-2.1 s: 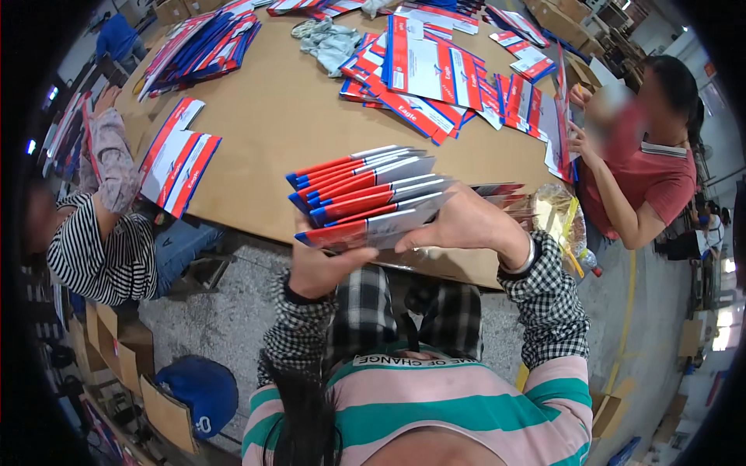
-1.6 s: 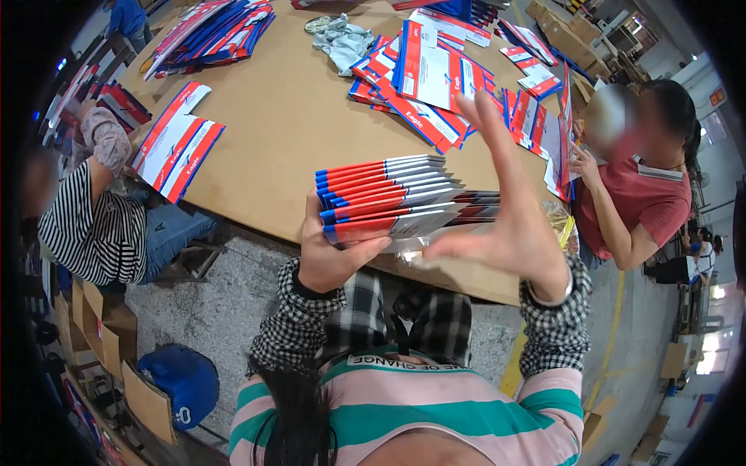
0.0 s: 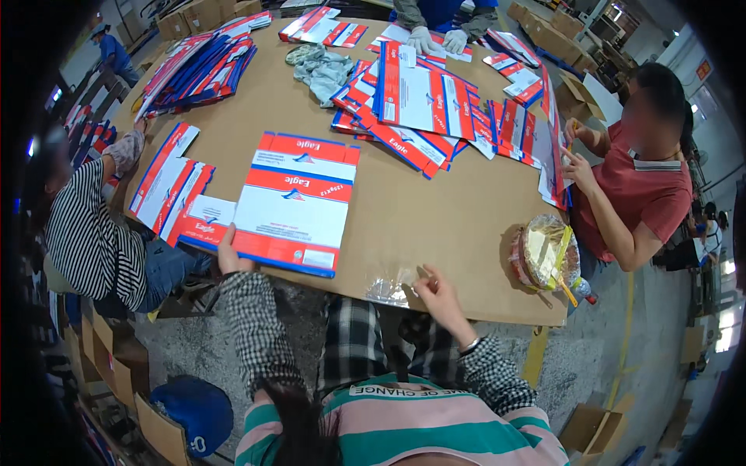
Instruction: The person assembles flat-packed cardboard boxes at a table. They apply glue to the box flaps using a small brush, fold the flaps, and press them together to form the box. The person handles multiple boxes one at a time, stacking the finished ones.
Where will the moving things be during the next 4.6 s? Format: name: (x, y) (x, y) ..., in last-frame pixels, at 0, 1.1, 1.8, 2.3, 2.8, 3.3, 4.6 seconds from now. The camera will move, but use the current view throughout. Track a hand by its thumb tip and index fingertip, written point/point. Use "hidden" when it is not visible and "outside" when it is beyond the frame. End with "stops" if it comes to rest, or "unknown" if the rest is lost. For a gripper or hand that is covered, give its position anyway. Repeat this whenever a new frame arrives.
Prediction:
stack of red, white and blue flat cartons: (424, 96) (424, 96) (424, 96) (424, 96) (424, 96) (400, 86) (440, 271)
left hand: (231, 224)/(238, 219) (238, 209)/(237, 219) (384, 272)/(382, 267) (387, 277)/(386, 274) (389, 281)/(388, 277) (391, 283)/(389, 278) (359, 291)/(364, 296)
right hand: (417, 281)/(422, 266) (429, 281)/(427, 279) (421, 246)/(418, 245) (395, 168)/(381, 179) (399, 128)/(383, 137) (415, 127)/(399, 139) (481, 300)/(473, 292)

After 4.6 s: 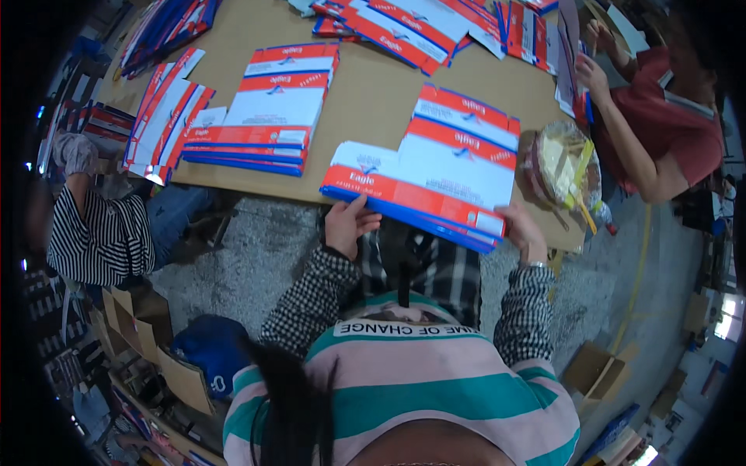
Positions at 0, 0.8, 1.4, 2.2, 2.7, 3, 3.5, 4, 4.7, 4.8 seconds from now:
stack of red, white and blue flat cartons: (445, 169) (461, 156) (456, 162) stops
small yellow glue brush: (585, 214) (585, 214) (585, 214) (563, 149) (566, 157) (570, 158) (467, 154) (441, 157) stops
flat Eagle carton with peeling flap: (445, 164) (462, 152) (459, 156) (455, 161) (457, 163) (455, 159) (453, 153) stops
left hand: (357, 194)/(364, 199) (391, 171)/(393, 143) (388, 170)/(385, 159) (374, 164)/(372, 164) (377, 164)/(374, 161) (377, 167)/(375, 162) (386, 170)/(385, 169) (386, 176)/(384, 172) unknown
right hand: (495, 208)/(488, 199) (447, 210)/(464, 187) (557, 212)/(545, 211) (560, 148)/(561, 149) (573, 152)/(569, 153) (584, 156)/(579, 155) (498, 150)/(487, 149) (466, 151)/(457, 154) stops

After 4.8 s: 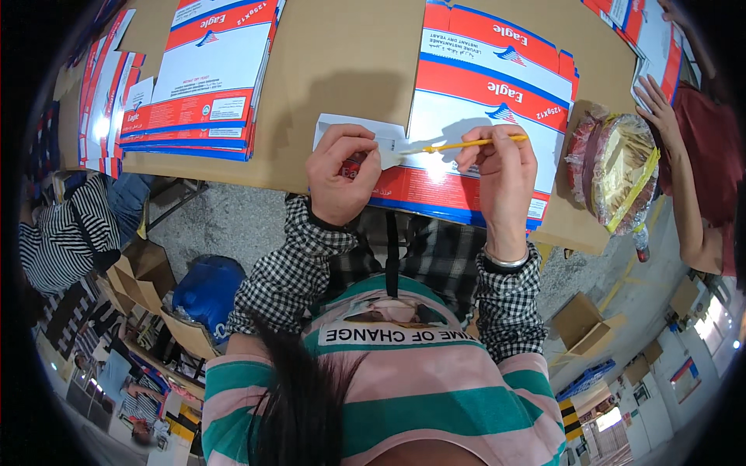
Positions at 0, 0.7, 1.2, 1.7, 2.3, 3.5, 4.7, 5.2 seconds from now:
small yellow glue brush: (464, 144) (457, 149) (457, 147) (467, 156) (464, 152) (588, 247) (606, 336) (580, 313)
flat Eagle carton with peeling flap: (479, 122) (479, 122) (480, 123) (481, 122) (481, 124) (467, 122) (219, 55) (251, 28)
left hand: (374, 153)/(371, 147) (373, 153)/(371, 148) (373, 153)/(372, 148) (377, 152)/(375, 146) (376, 149)/(375, 145) (320, 176)/(273, 166) (110, 137)/(116, 123) (151, 104)/(145, 104)
right hand: (498, 132)/(485, 133) (498, 132)/(483, 135) (493, 138)/(480, 138) (497, 146)/(485, 147) (495, 146)/(486, 146) (618, 247)/(610, 241) (659, 355)/(650, 340) (651, 328)/(633, 315)

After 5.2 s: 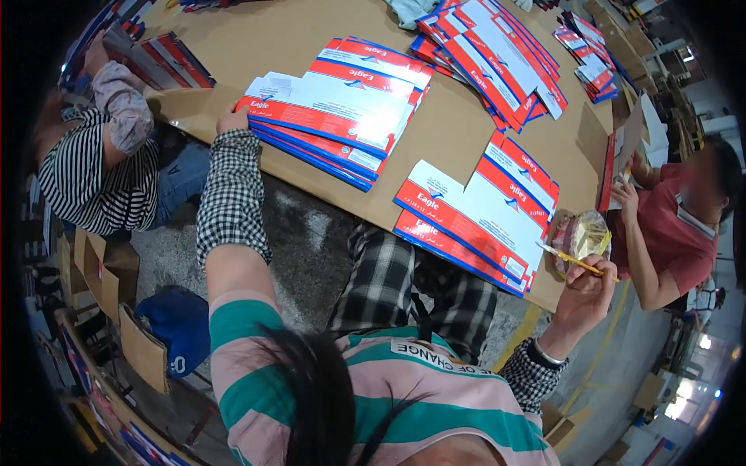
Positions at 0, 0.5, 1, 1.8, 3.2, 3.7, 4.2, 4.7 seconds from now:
small yellow glue brush: (576, 262) (574, 262) (540, 255) (493, 228) (499, 230) (500, 231) (497, 231) (500, 223)
left hand: (246, 107)/(237, 104) (403, 191)/(407, 174) (429, 231)/(433, 195) (429, 218)/(430, 210) (434, 217)/(436, 210) stops
right hand: (613, 274)/(600, 267) (608, 273)/(597, 264) (567, 258)/(558, 253) (513, 226)/(504, 225) (510, 231)/(506, 228) (509, 234)/(506, 230) (510, 231)/(505, 228) (519, 222)/(513, 220)

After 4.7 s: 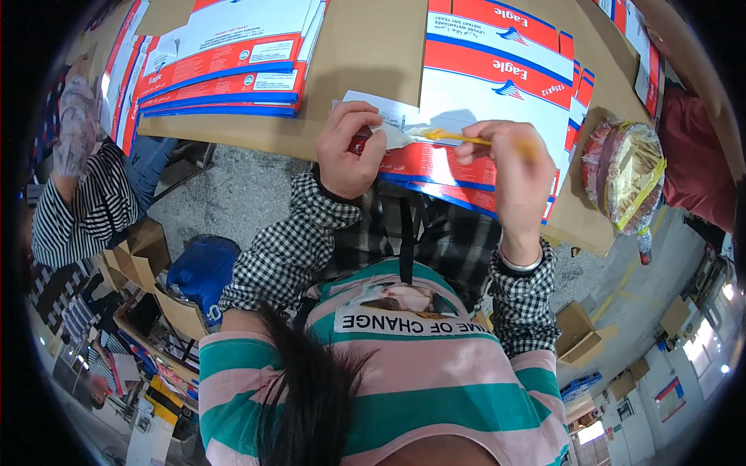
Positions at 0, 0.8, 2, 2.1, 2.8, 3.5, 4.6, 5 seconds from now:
small yellow glue brush: (466, 139) (468, 132) (457, 124) (462, 125) (454, 116) (597, 191) (640, 208) (630, 181)
flat Eagle carton with peeling flap: (490, 108) (487, 106) (477, 103) (477, 102) (475, 100) (487, 116) (259, 13) (233, 27)
flat Eagle carton with peeling flap: hidden hidden hidden hidden hidden hidden (443, 144) (475, 133)
left hand: (377, 132)/(375, 122) (376, 133)/(376, 121) (375, 133)/(372, 121) (375, 133)/(372, 121) (374, 131)/(373, 119) (349, 140)/(318, 129) (152, 71)/(140, 72) (380, 144)/(388, 85)
right hand: (498, 137)/(489, 133) (498, 135)/(481, 124) (482, 134)/(465, 129) (483, 133)/(466, 128) (481, 123)/(463, 118) (625, 226)/(623, 200) (662, 285)/(672, 249) (662, 258)/(666, 221)

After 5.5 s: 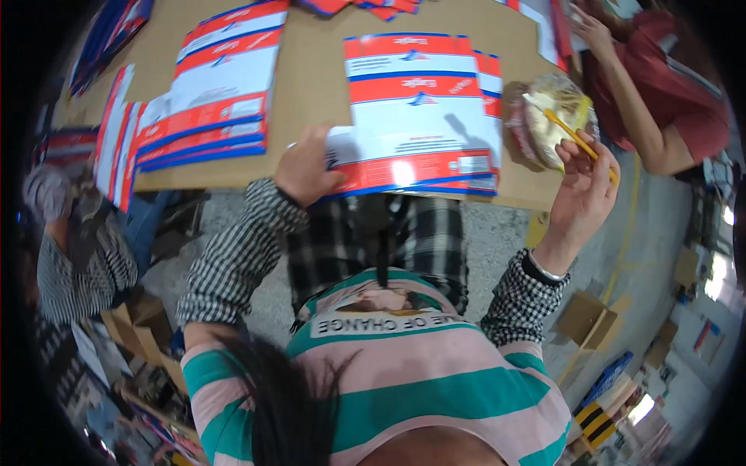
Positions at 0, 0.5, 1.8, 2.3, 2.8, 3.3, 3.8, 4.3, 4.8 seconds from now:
small yellow glue brush: (574, 136) (546, 129) (391, 147) (387, 155) (382, 160) (380, 158) (378, 157) (382, 153) (388, 143)
flat Eagle carton with peeling flap: (415, 114) (419, 126) (395, 111) (393, 114) (391, 114) (388, 115) stops
left hand: (338, 173)/(328, 134) (329, 167)/(319, 148) (318, 166)/(318, 157) stops
right hand: (604, 162)/(597, 146) (560, 115)/(554, 120) (420, 135)/(407, 137) (414, 140)/(403, 143) (406, 151)/(398, 152) (403, 156)/(394, 155) (398, 155)/(390, 154) (398, 149)/(390, 148) (411, 129)/(401, 132)

